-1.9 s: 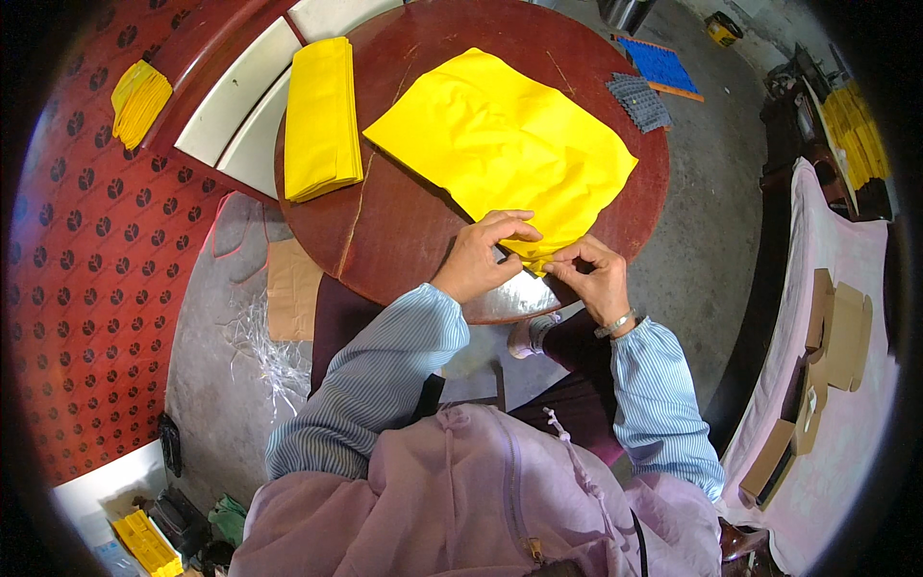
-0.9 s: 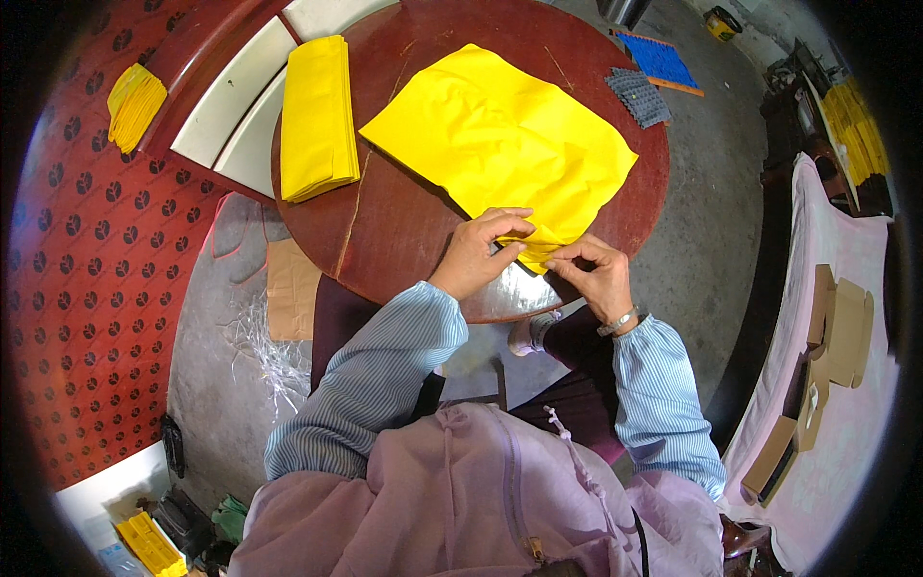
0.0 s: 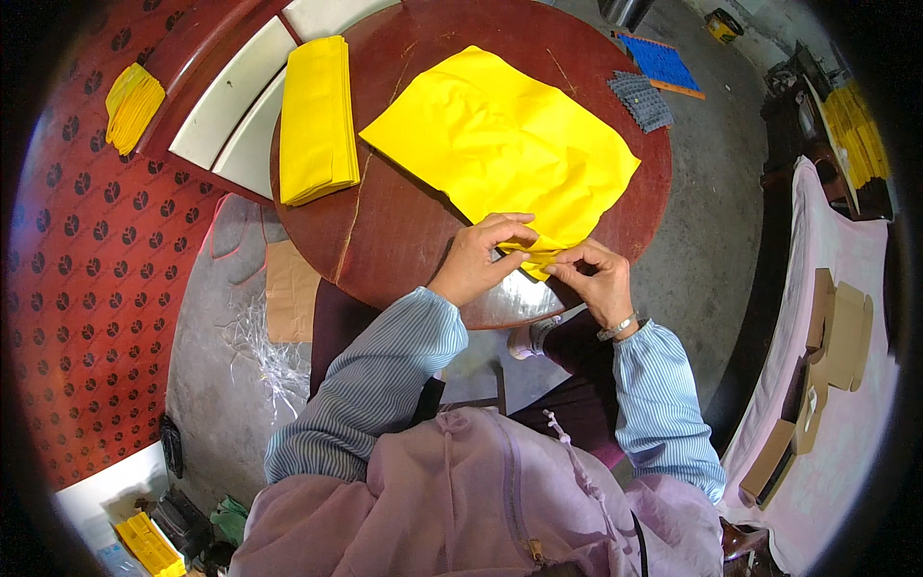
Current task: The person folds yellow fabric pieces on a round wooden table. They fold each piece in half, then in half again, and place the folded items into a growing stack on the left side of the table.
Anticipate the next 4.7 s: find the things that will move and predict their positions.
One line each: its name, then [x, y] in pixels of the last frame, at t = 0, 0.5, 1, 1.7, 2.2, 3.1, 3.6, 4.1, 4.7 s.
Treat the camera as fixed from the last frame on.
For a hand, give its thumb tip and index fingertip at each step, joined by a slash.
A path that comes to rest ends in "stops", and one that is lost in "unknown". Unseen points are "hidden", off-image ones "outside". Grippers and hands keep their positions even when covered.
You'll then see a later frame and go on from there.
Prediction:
right hand: [551, 267]/[557, 260] [550, 260]/[556, 254] [607, 210]/[607, 203] [651, 146]/[653, 138] [554, 277]/[553, 265] stops

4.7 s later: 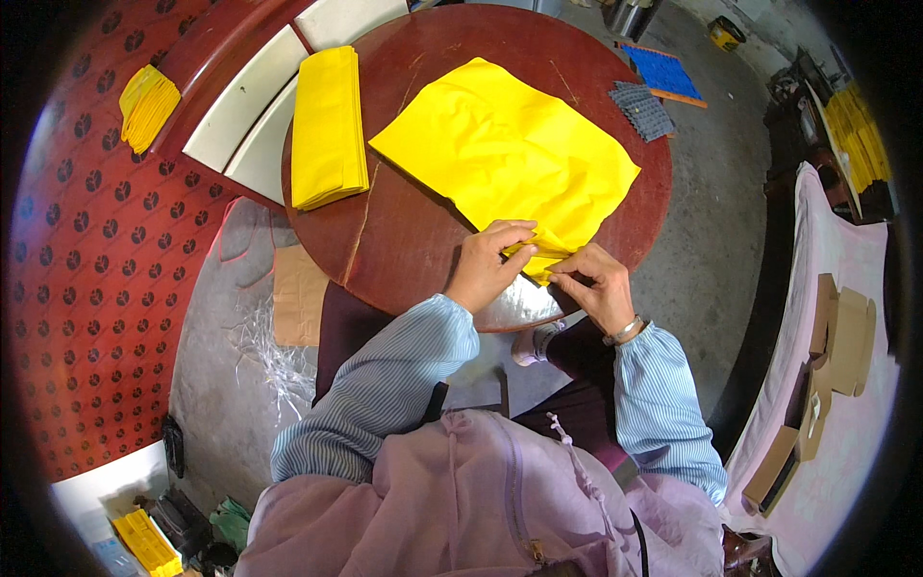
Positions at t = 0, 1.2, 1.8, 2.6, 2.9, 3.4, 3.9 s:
left hand: [526, 251]/[527, 238] [526, 250]/[526, 236] [523, 256]/[531, 238] [518, 268]/[536, 242] [521, 266]/[535, 241] [527, 254]/[530, 237] [522, 254]/[527, 237]

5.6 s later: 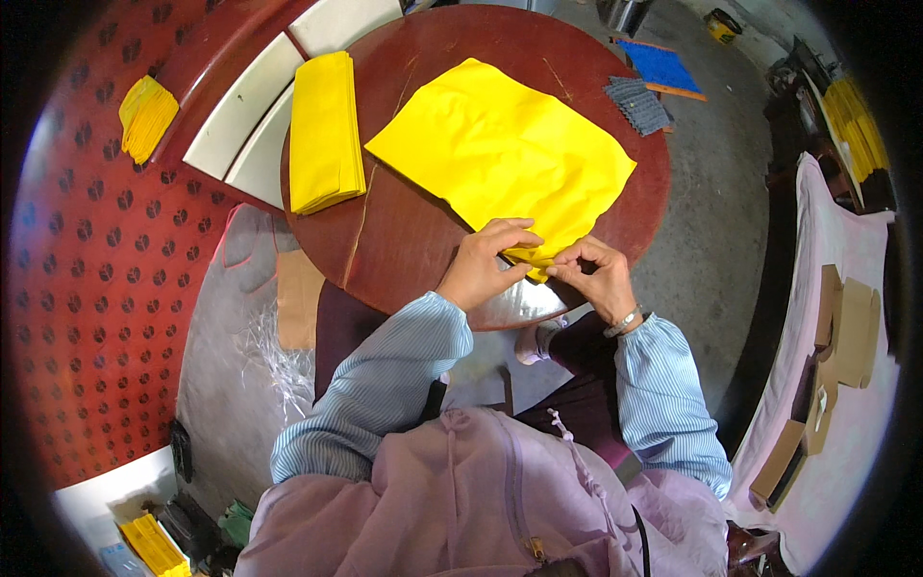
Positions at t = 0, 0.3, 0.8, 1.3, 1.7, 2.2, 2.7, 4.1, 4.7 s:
pile of yellow fabric sheets: [502, 157] [508, 153] [513, 148] [515, 163] [519, 185] [512, 225] stops
left hand: [523, 268]/[528, 243] [527, 259]/[526, 243] [519, 245]/[526, 230] [516, 220]/[522, 194] [526, 239]/[533, 223] [414, 206]/[421, 188] [428, 220]/[412, 194] [410, 206]/[396, 195] [429, 199]/[431, 178]
right hand: [549, 271]/[559, 265] [547, 274]/[557, 244] [535, 254]/[543, 222] [584, 252]/[587, 237] [608, 255]/[610, 240] [622, 224]/[624, 222] [612, 236]/[622, 211] [621, 214]/[631, 205] [616, 211]/[625, 198]

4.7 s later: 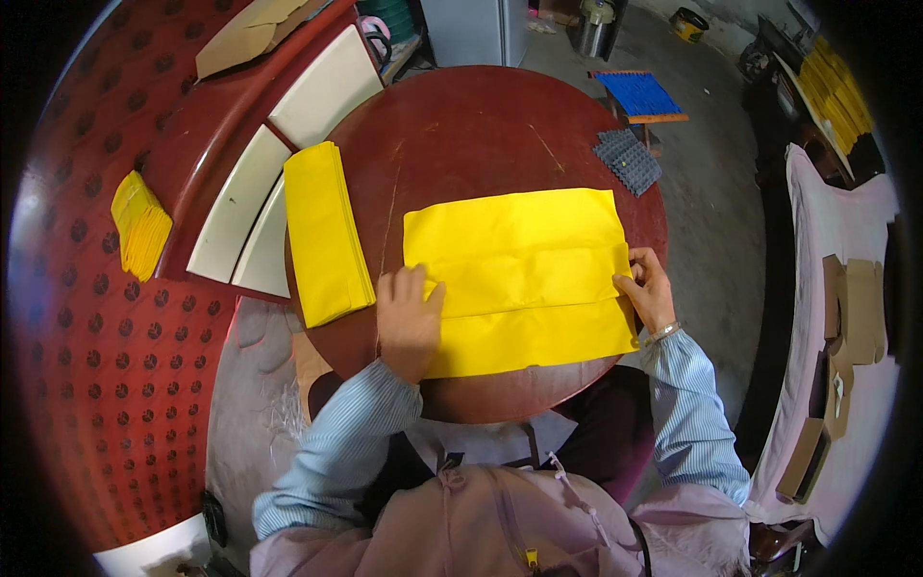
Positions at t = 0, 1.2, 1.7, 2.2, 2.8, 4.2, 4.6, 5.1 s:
pile of yellow fabric sheets: [522, 310] [523, 296] [523, 290] [505, 245] [507, 200] [505, 192] stops
single yellow fabric sheet: [516, 255] [520, 241] [521, 244] [505, 202] [507, 163] [493, 328] stops
left hand: [438, 302]/[437, 283] [513, 284]/[463, 254] [508, 285]/[457, 254] [490, 242]/[444, 212] [490, 199]/[447, 173] [506, 375]/[504, 333] [469, 373]/[458, 329] [442, 383]/[419, 339]
right hand: [616, 276]/[624, 261] [619, 260]/[629, 227] [531, 283]/[535, 246] [575, 233]/[578, 201] [568, 197]/[563, 201] [538, 389]/[536, 385] [532, 365]/[539, 323] [604, 368]/[616, 347]

